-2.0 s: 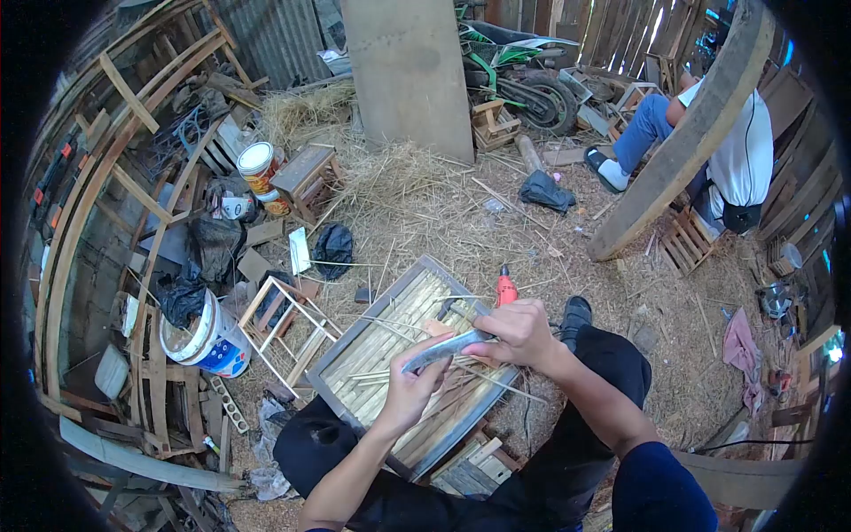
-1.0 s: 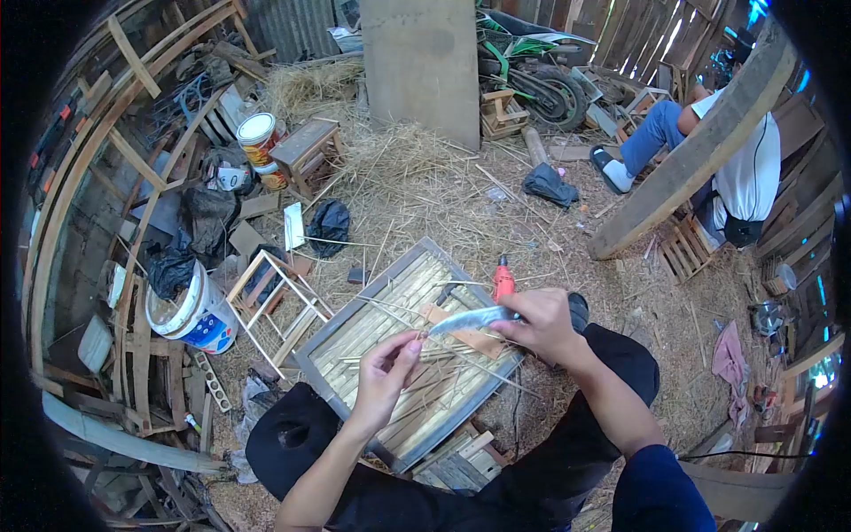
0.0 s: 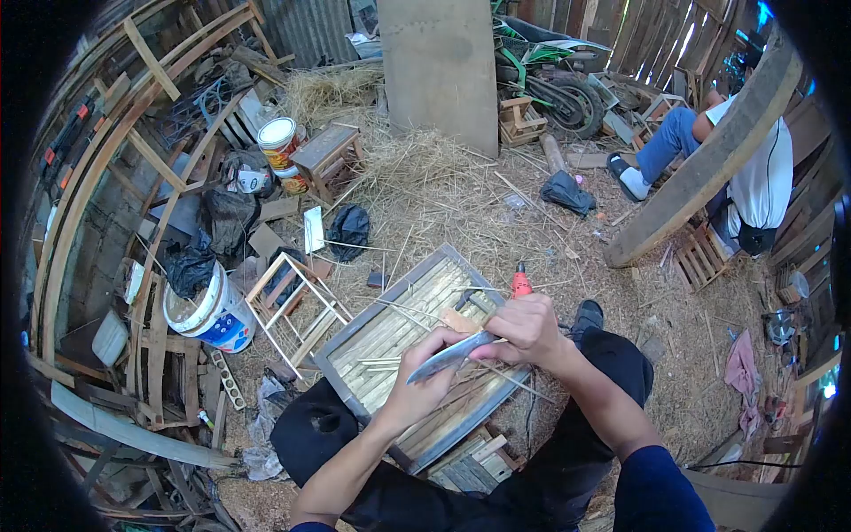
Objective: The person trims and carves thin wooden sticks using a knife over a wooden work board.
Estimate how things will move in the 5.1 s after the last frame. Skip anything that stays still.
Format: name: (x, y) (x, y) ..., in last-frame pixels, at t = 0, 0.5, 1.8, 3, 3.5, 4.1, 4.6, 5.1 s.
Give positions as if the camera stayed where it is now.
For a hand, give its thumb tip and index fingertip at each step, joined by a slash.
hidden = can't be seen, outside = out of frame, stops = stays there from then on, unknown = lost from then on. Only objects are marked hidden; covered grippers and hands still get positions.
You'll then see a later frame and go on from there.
knife with black handle: (468, 346) (568, 250) (480, 344) (481, 331) (467, 341) (506, 289) (484, 315) (503, 311)
thin wooden stick: (497, 301) hidden hidden hidden hidden (458, 306) (460, 336) (448, 329)
left hand: (463, 355)/(466, 342) (459, 367)/(463, 362) (469, 361)/(473, 339) (446, 347)/(453, 326) (458, 352)/(467, 330) (449, 347)/(461, 333) (451, 347)/(458, 333) (457, 353)/(466, 332)
right hand: (472, 356)/(497, 331) (552, 263)/(567, 262) (480, 357)/(509, 335) (480, 343)/(504, 328) (472, 354)/(495, 332) (507, 299)/(525, 295) (481, 331)/(490, 309) (496, 323)/(497, 316)

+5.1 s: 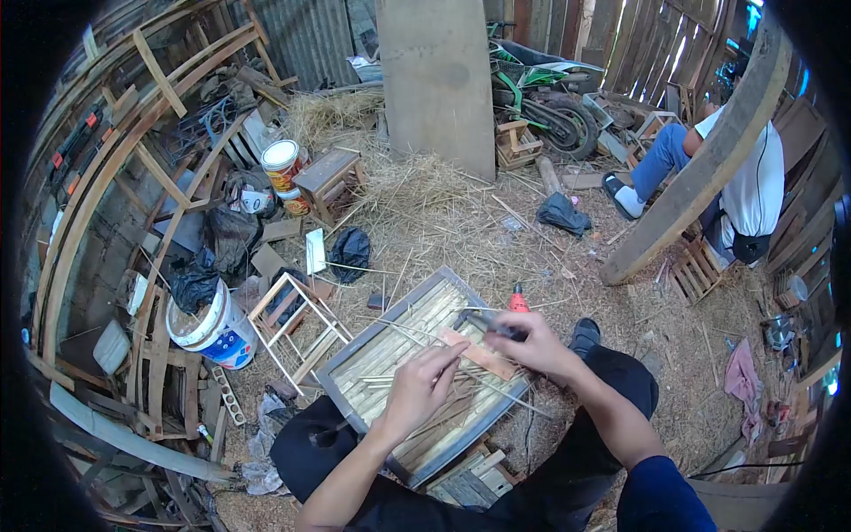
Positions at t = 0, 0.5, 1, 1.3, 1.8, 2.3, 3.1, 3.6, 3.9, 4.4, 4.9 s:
knife with black handle: (497, 327) (521, 284) (459, 381) (469, 338) (456, 349) (469, 378) (464, 346) (454, 360) (466, 362) (477, 357) (523, 292)
thin wooden stick: (445, 344) (401, 295) (363, 253) (426, 254) (505, 254) (534, 292) (485, 267) (502, 284) (509, 288) (513, 283) (497, 280)
left hand: (453, 368)/(463, 348) (442, 353)/(441, 337) (408, 324)/(420, 320) (426, 336)/(438, 337) (453, 357)/(458, 351) (466, 386)/(476, 375) (450, 354)/(458, 352) (457, 371)/(461, 357) (469, 373)/(475, 364) (469, 367)/(473, 371) (465, 366)/(469, 374)
right hand: (490, 339)/(491, 332) (500, 303)/(501, 303) (443, 389)/(440, 387) (467, 354)/(469, 348) (457, 362)/(465, 341) (473, 385)/(494, 367) (464, 357)/(487, 342) (457, 374)/(474, 350) (467, 376)/(485, 354) (478, 368)/(508, 351) (519, 303)/(542, 308)

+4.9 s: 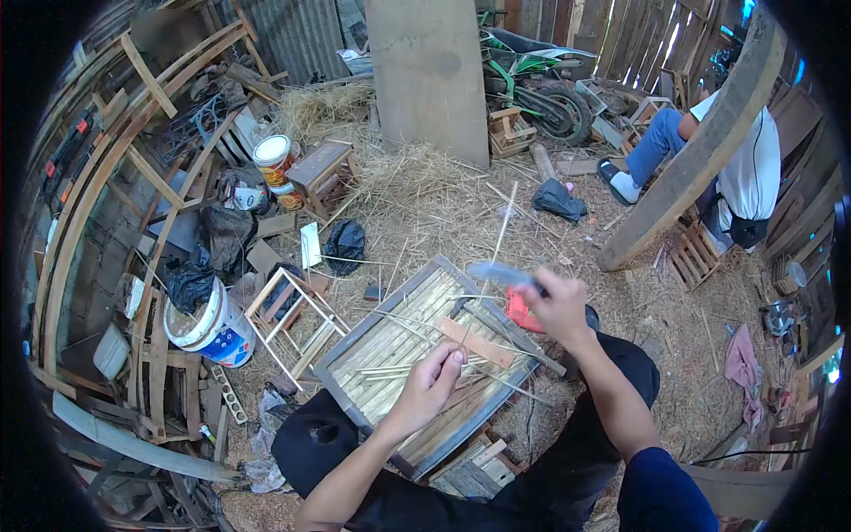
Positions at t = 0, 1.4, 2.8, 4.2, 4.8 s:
knife with black handle: (519, 278) (453, 355) (494, 314) (504, 306) (507, 311)
thin wooden stick: (492, 266) (495, 284) (461, 296) (475, 285) (447, 296)
left hand: (461, 355)/(466, 363) (449, 365)/(455, 351) (430, 347)/(436, 345) (448, 348)/(458, 346) (427, 357)/(436, 360)
right hand: (515, 289)/(539, 294) (457, 366)/(481, 341) (491, 325)/(518, 318) (503, 318)/(533, 309) (505, 320)/(530, 314)

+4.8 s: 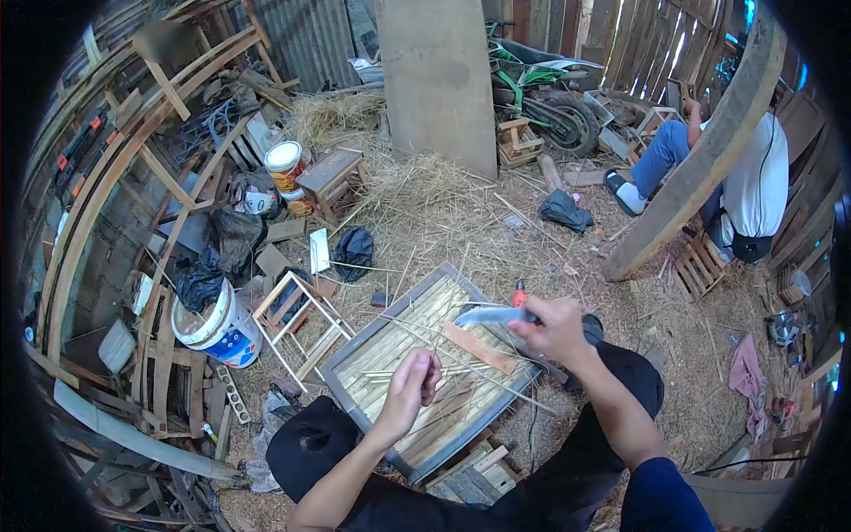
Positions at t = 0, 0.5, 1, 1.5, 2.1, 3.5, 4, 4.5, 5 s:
knife with black handle: (509, 315) (468, 356) (475, 339) (516, 301) (462, 342) (463, 327) (487, 288) (506, 282) (506, 277)
thin wooden stick: (451, 299) (476, 301) (490, 311) (470, 314) (477, 324) (424, 305) (465, 280) (484, 282) (484, 296)
left hand: (430, 358)/(439, 361) (470, 362)/(472, 354) (463, 364)/(467, 361) (440, 368)/(446, 364) (464, 357)/(468, 365) (413, 316)/(428, 315) (441, 340)/(444, 330) (467, 342)/(461, 339) (475, 344)/(477, 335)
right hand: (507, 324)/(531, 319) (469, 369)/(494, 348) (481, 349)/(511, 330) (518, 311)/(544, 305) (466, 354)/(490, 336) (443, 344)/(444, 345) (470, 309)/(470, 313) (489, 303)/(486, 307) (485, 297)/(484, 301)

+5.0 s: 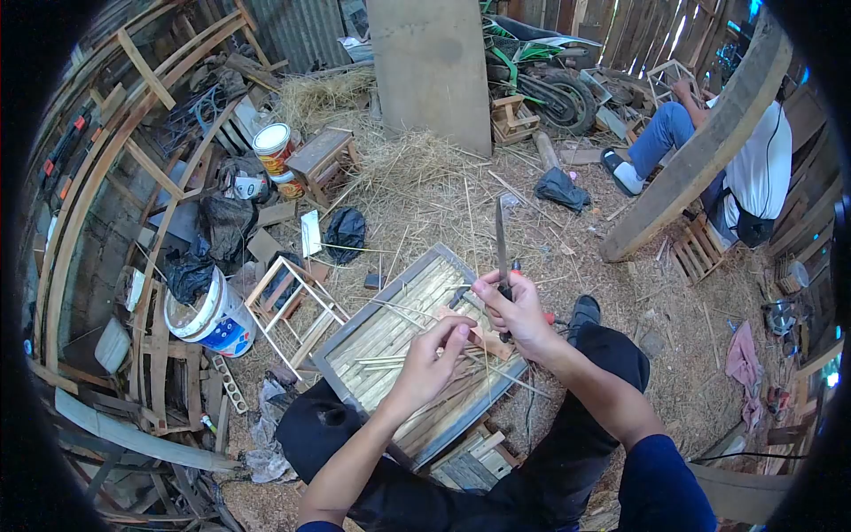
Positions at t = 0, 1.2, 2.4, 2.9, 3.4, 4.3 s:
knife with black handle: (503, 262) (456, 325) (557, 228) (458, 312) (448, 337) (472, 321)
thin wooden stick: (479, 282) (481, 261) (523, 306) (455, 262) (481, 264) (454, 280)
left hand: (470, 334)/(472, 323) (450, 335)/(459, 339) (473, 378)/(477, 377) (431, 339)/(440, 339) (444, 345)/(450, 340) (426, 347)/(438, 348)
right hand: (479, 284)/(479, 287) (461, 338)/(464, 321) (551, 246)/(560, 253) (456, 325)/(477, 310) (449, 353)/(465, 326) (470, 333)/(493, 317)

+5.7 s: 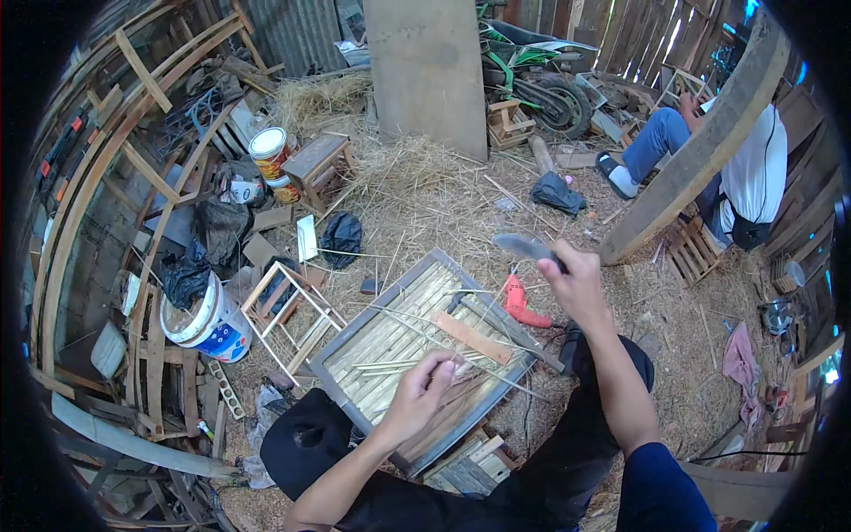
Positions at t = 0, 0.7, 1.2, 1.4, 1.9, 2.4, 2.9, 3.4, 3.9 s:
knife with black handle: (543, 253) (452, 348) (462, 351) (466, 345) (483, 315) (541, 241) (493, 295) (462, 324) (467, 340)
thin wooden stick: (492, 303) (473, 286) (500, 288) (491, 286) (463, 281) (486, 308) (449, 281) (451, 313) (447, 357)
left hand: (451, 366)/(459, 365) (453, 353)/(459, 340) (452, 362)/(459, 347) (450, 359)/(456, 346) (437, 355)/(442, 350) (430, 369)/(434, 365) (427, 343)/(435, 337) (453, 341)/(463, 338) (449, 351)/(452, 340)
right hand: (532, 264)/(550, 265) (454, 363)/(463, 334) (465, 364)/(471, 331) (470, 356)/(497, 335) (484, 328)/(513, 313) (537, 254)/(554, 263) (488, 306)/(510, 295) (464, 337)/(488, 315) (472, 353)/(492, 328)

